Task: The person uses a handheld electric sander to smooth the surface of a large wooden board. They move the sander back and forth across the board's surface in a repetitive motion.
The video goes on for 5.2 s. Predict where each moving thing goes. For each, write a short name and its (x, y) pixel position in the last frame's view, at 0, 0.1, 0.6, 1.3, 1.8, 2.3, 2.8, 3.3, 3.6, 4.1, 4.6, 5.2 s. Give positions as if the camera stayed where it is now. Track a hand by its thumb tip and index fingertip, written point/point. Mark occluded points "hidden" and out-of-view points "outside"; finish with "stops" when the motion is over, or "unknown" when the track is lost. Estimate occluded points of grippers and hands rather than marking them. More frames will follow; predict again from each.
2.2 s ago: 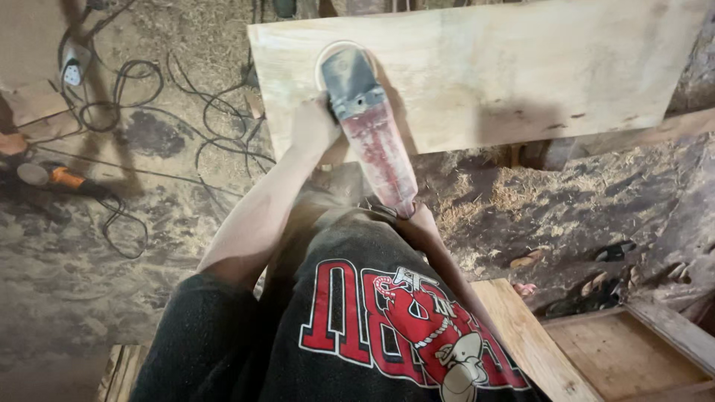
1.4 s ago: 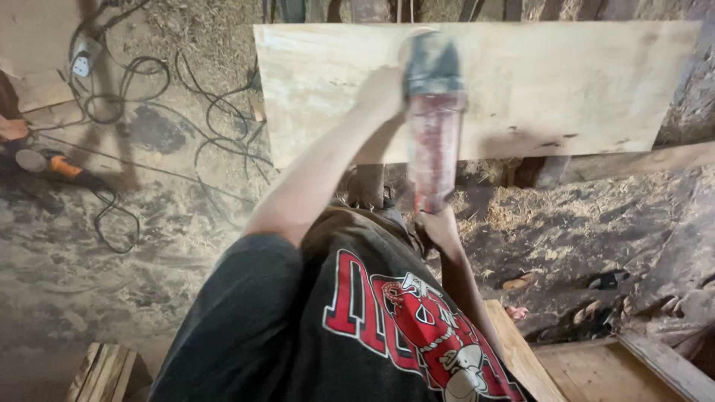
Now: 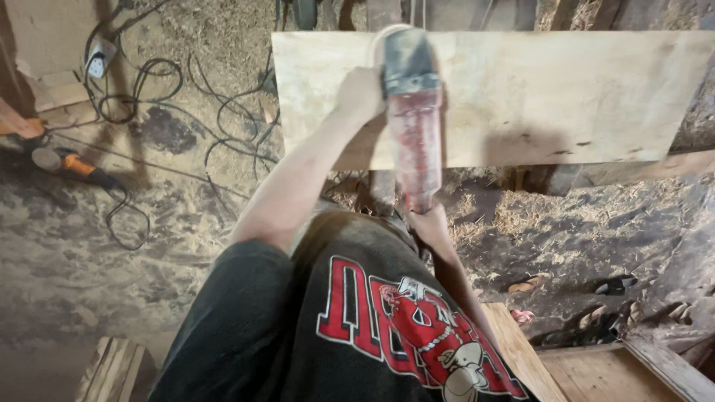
red and grey electric disc sander: (414, 118) (424, 117) (372, 109) (528, 126) (480, 136) (426, 135) (372, 138) (423, 165) (442, 171) (387, 151) (394, 159) (436, 147)
left hand: (381, 91)/(379, 82) (389, 91)/(387, 82) (347, 84)/(341, 76) (503, 81)/(503, 79) (456, 92)/(451, 98) (385, 110)/(384, 102) (342, 122)/(335, 115) (397, 145)/(393, 137) (414, 146)/(409, 141) (352, 138)/(348, 128) (362, 149)/(361, 142) (404, 126)/(401, 117)
right hand: (407, 208)/(410, 216) (412, 209)/(414, 213) (402, 205)/(404, 204) (479, 218)/(481, 216) (446, 224)/(449, 232) (419, 222)/(422, 219) (400, 224)/(406, 220) (427, 249)/(433, 246) (435, 246)/(439, 251) (412, 232)/(423, 230) (417, 240)/(428, 239) (432, 229)/(435, 231)

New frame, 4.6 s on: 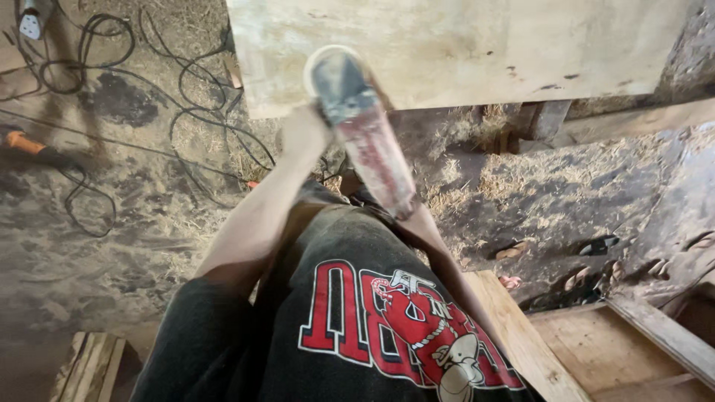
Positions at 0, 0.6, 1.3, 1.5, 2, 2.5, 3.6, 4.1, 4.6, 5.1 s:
red and grey electric disc sander: (362, 132) (405, 118) (336, 105) (369, 119) (416, 125) (340, 114) (423, 129) (367, 127) (371, 150) (437, 159)
left hand: (327, 122)/(325, 114) (370, 95)/(367, 86) (300, 95)/(295, 85) (341, 102)/(332, 91) (380, 91)/(378, 87) (305, 97)/(306, 95) (389, 108)/(387, 95) (326, 114)/(325, 98) (344, 138)/(339, 131) (414, 135)/(409, 127)
right hand: (390, 216)/(401, 215) (405, 204)/(408, 207) (378, 200)/(385, 200) (394, 207)/(404, 209) (412, 210)/(414, 208) (386, 204)/(391, 194) (415, 210)/(416, 219) (392, 214)/(395, 210) (396, 228)/(415, 228) (430, 241)/(434, 240)

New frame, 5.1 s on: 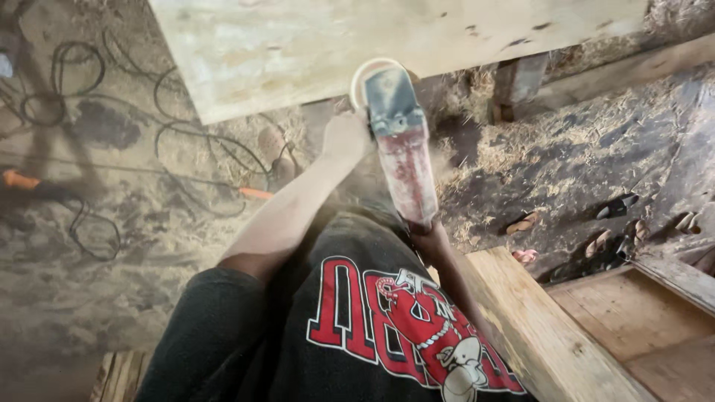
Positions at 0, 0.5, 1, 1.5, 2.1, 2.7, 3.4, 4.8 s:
red and grey electric disc sander: (400, 145) (388, 138) (379, 141) (361, 142) (449, 118) (364, 133) (309, 144) (302, 119)
left hand: (368, 125)/(363, 117) (378, 117)/(367, 108) (364, 122)/(345, 123) (349, 132)/(335, 113) (415, 90)/(412, 86) (325, 116)/(320, 105) (283, 140)/(271, 138) (269, 112)/(259, 107)
right hand: (409, 229)/(415, 227) (400, 219)/(404, 221) (407, 214)/(414, 214) (392, 210)/(400, 206) (422, 204)/(426, 217) (374, 215)/(384, 212) (362, 214)/(380, 209) (364, 193)/(373, 185)

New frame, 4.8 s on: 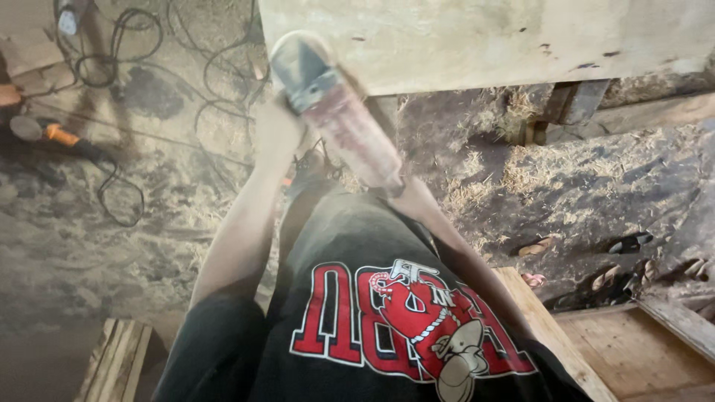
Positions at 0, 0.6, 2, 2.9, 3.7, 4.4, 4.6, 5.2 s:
red and grey electric disc sander: (336, 114) (374, 118) (406, 110) (376, 89) (397, 112) (398, 117) (440, 117) (379, 106)
left hand: (305, 105)/(296, 98) (333, 108)/(329, 99) (366, 95)/(361, 89) (333, 65)/(332, 54) (365, 95)/(360, 86) (381, 97)/(370, 79) (413, 90)/(408, 77) (363, 94)/(351, 83)
right hand: (388, 195)/(396, 187) (410, 201)/(425, 190) (421, 198)/(427, 198) (404, 183)/(405, 178) (413, 199)/(418, 200) (414, 198)/(424, 196) (435, 203)/(438, 213) (408, 195)/(418, 187)

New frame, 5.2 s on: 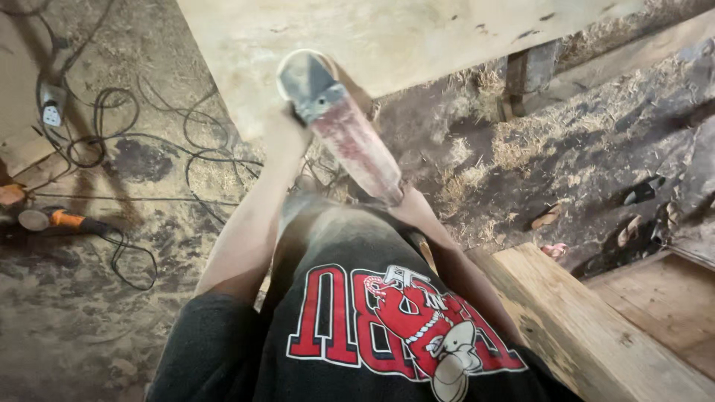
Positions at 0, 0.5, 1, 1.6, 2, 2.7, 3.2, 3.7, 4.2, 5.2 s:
red and grey electric disc sander: (341, 127) (430, 110) (415, 107) (334, 133) (414, 118) (338, 117) (396, 134) (462, 109) (394, 123) (378, 111)
left hand: (318, 120)/(306, 112) (398, 91)/(393, 82) (377, 82)/(375, 76) (306, 123)/(296, 122) (383, 103)/(377, 91) (313, 114)/(298, 99) (370, 118)/(359, 108) (424, 81)/(424, 78) (373, 114)/(358, 106) (342, 103)/(336, 95)
right hand: (389, 206)/(399, 196) (438, 199)/(443, 202) (419, 189)/(426, 198) (383, 208)/(397, 198) (430, 209)/(434, 204) (388, 196)/(404, 197) (430, 209)/(443, 200) (453, 202)/(456, 207) (429, 207)/(439, 203) (421, 191)/(429, 191)

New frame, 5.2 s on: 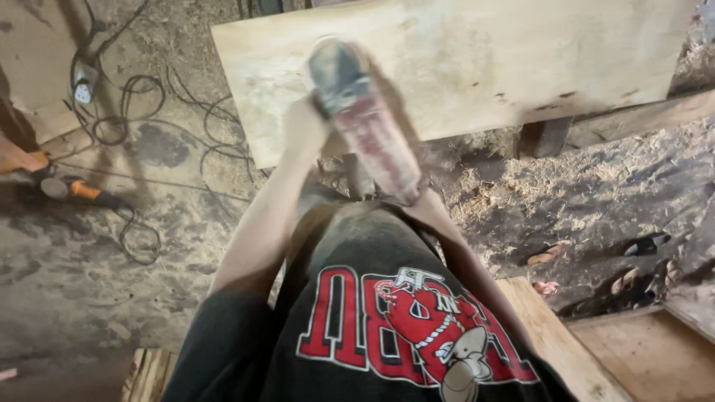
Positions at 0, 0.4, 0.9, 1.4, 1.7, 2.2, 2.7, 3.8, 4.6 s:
red and grey electric disc sander: (364, 121) (319, 132) (446, 118) (468, 108) (377, 116) (371, 130) (485, 126) (472, 117) (436, 117)
left hand: (327, 109)/(323, 101) (296, 124)/(284, 119) (416, 97)/(412, 92) (429, 78)/(429, 73) (337, 103)/(336, 98) (346, 118)/(336, 111) (457, 101)/(449, 93) (433, 98)/(428, 90) (420, 100)/(410, 94)
right hand: (402, 204)/(410, 204) (382, 207)/(390, 196) (451, 213)/(455, 217) (457, 208)/(458, 211) (413, 207)/(422, 213) (412, 215)/(424, 203) (487, 216)/(491, 221) (480, 218)/(483, 221) (464, 221)/(467, 215)

